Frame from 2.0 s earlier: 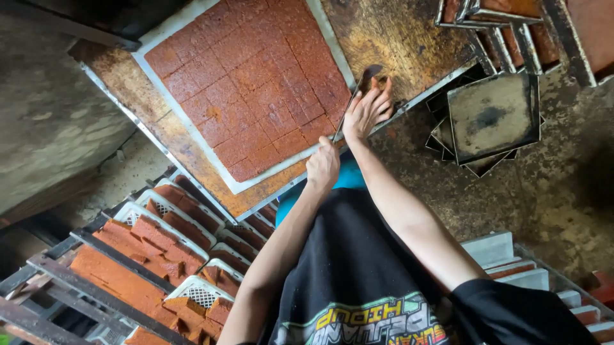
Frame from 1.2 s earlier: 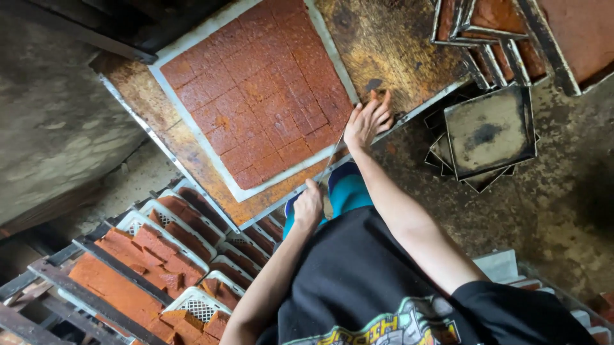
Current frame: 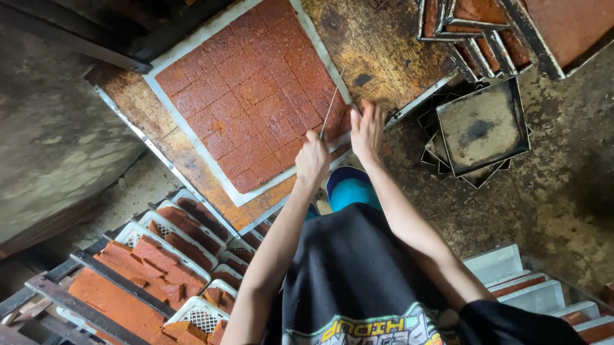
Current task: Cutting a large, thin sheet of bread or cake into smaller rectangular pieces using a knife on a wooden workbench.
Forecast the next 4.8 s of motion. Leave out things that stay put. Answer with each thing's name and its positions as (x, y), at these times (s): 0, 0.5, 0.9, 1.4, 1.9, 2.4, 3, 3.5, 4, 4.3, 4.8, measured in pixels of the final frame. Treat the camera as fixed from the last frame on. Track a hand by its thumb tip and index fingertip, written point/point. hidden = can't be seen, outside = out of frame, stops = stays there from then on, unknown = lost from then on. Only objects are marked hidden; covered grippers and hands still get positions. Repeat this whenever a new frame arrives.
long kitchen knife: (328, 113) (335, 98) (332, 110) (329, 121) (321, 138) (311, 154) (307, 170) (304, 156) (308, 60) (322, 77) (324, 77)
left hand: (326, 138)/(318, 143) (332, 114)/(324, 121) (326, 132)/(317, 136) (325, 150)/(310, 148) (312, 165)/(307, 164) (309, 175)/(301, 179) (302, 201)/(292, 201) (300, 189)/(291, 193) (308, 95)/(298, 99) (324, 95)/(309, 95) (322, 94)/(311, 98)
right hand: (352, 109)/(361, 100) (332, 110)/(338, 87) (333, 110)/(338, 91) (335, 111)/(339, 88) (330, 119)/(333, 95) (327, 118)/(333, 96) (327, 117)/(332, 95) (323, 113)/(331, 90) (311, 116)/(314, 86) (324, 88)/(325, 63) (321, 87)/(326, 65)

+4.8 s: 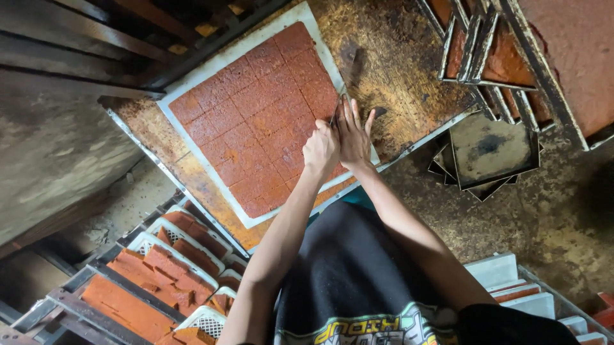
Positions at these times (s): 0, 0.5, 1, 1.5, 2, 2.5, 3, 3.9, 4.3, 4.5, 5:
long kitchen knife: (337, 111) (335, 119) (335, 123) (330, 131) (325, 142) (321, 154) (317, 160) (313, 171) (309, 178) (309, 180) (303, 189)
left hand: (334, 129)/(322, 131) (329, 143)/(314, 139) (326, 152)/(311, 142) (321, 160)/(309, 157) (314, 171)/(303, 163) (306, 185)/(298, 179) (304, 190)/(300, 195) (302, 197)/(293, 196) (297, 205)/(291, 205) (298, 208)/(290, 209) (291, 213)/(285, 211)
right hand: (334, 126)/(339, 104) (336, 127)/(341, 102) (337, 126)/(342, 100) (329, 141)/(334, 116) (325, 143)/(332, 119) (324, 144)/(330, 120) (323, 144)/(329, 120) (314, 171)/(318, 149) (310, 178)/(314, 157) (309, 178)/(314, 157) (303, 190)/(310, 168)

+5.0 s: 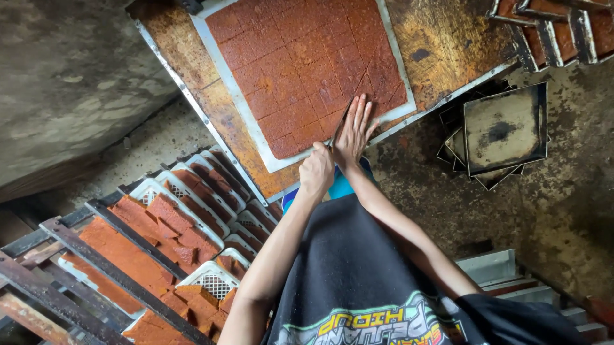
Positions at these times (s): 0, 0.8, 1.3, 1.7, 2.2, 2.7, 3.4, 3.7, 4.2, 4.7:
long kitchen knife: (340, 127) (324, 149) (325, 148) (322, 157) (316, 142) (375, 12) (371, 21) (368, 31) (368, 31) (361, 42)
left hand: (325, 153)/(318, 151) (315, 171)/(309, 173) (320, 167)/(311, 171) (317, 174)/(304, 172) (307, 172)/(295, 173) (365, 30)/(360, 37) (367, 39)/(346, 34) (358, 50)/(342, 44) (356, 51)/(340, 44) (345, 63)/(340, 69)
right hand: (344, 123)/(356, 96) (342, 120)/(354, 97) (342, 120)/(354, 97) (343, 120)/(355, 98) (349, 104)/(367, 81) (374, 20)/outside (374, 21)/outside (374, 27)/(386, 0) (365, 27)/outside (369, 35)/(381, 3)

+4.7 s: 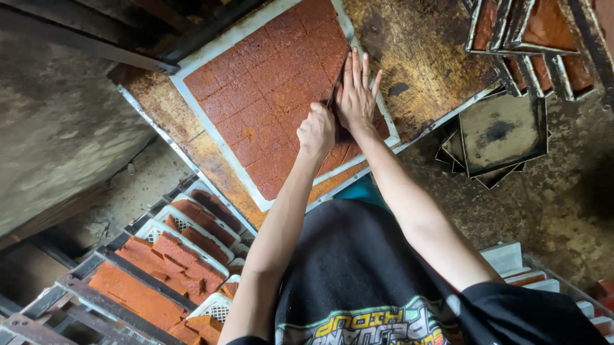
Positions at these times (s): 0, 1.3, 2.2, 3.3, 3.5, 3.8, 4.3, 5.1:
long kitchen knife: (336, 86) (328, 109) (321, 133) (311, 155) (310, 158) (305, 170) (297, 179) (286, 206)
left hand: (321, 107)/(317, 113) (319, 134)/(308, 134) (315, 155)/(301, 155) (303, 181)/(291, 176) (301, 183)/(292, 181) (294, 194)/(283, 186) (285, 203)/(283, 203) (277, 231)/(271, 234)
right hand: (342, 82)/(350, 53) (333, 102)/(341, 74) (316, 151)/(325, 126) (307, 170)/(314, 149) (306, 170)/(313, 149) (305, 172)/(311, 150) (298, 181)/(307, 161) (294, 185)/(303, 164)

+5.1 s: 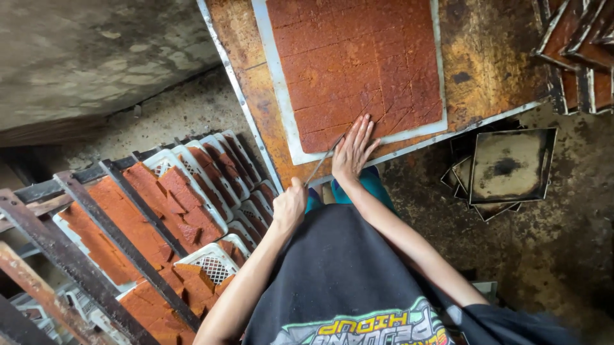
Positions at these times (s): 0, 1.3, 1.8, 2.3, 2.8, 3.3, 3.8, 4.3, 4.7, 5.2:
long kitchen knife: (321, 164) (278, 110) (269, 114) (320, 68) (433, 9) (428, 15) (428, 22) (423, 28) (417, 37) (410, 49)
white board with reddish-brown cake slab: (355, 58) (351, 56) (357, 63) (378, 66) (381, 57) stops
left hand: (305, 187)/(297, 189) (287, 136)/(287, 146) (281, 139)/(286, 150) (331, 105)/(325, 109) (433, 23)/(417, 27) (419, 35)/(404, 25) (414, 47)/(400, 35) (411, 57)/(395, 47) (403, 65)/(389, 54) (396, 75)/(384, 76)
right hand: (343, 139)/(360, 117) (444, 105)/(450, 110) (454, 114)/(453, 113) (484, 93)/(485, 94) (445, 11)/outside (438, 14)/outside (442, 14)/outside (433, 31)/outside (426, 33)/(443, 2) (432, 27)/outside

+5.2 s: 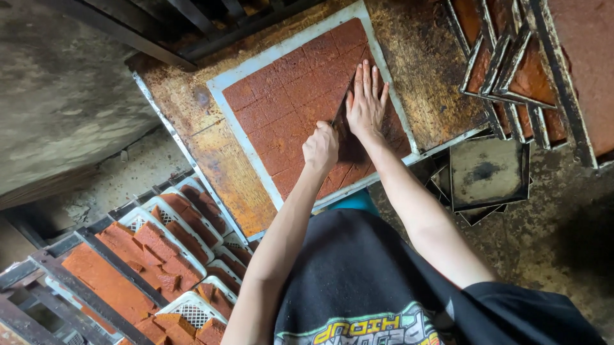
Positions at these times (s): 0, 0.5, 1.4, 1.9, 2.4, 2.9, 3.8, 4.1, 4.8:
long kitchen knife: (342, 103) (334, 123) (326, 144) (323, 148) (315, 169) (311, 174) (308, 182) (308, 181) (297, 202)
left hand: (333, 129)/(322, 130) (323, 153)/(312, 148) (320, 167)/(305, 158) (318, 170)/(305, 171) (303, 193)/(297, 192) (299, 197)/(294, 198) (294, 207)/(285, 199) (294, 206)/(284, 199) (288, 227)/(278, 226)
right hand: (350, 91)/(359, 64) (349, 91)/(360, 66) (329, 145)/(336, 120) (320, 177)/(323, 153) (317, 176)/(320, 155) (306, 190)/(312, 171) (305, 209)/(308, 187) (303, 206)/(304, 186) (298, 207)/(302, 186)

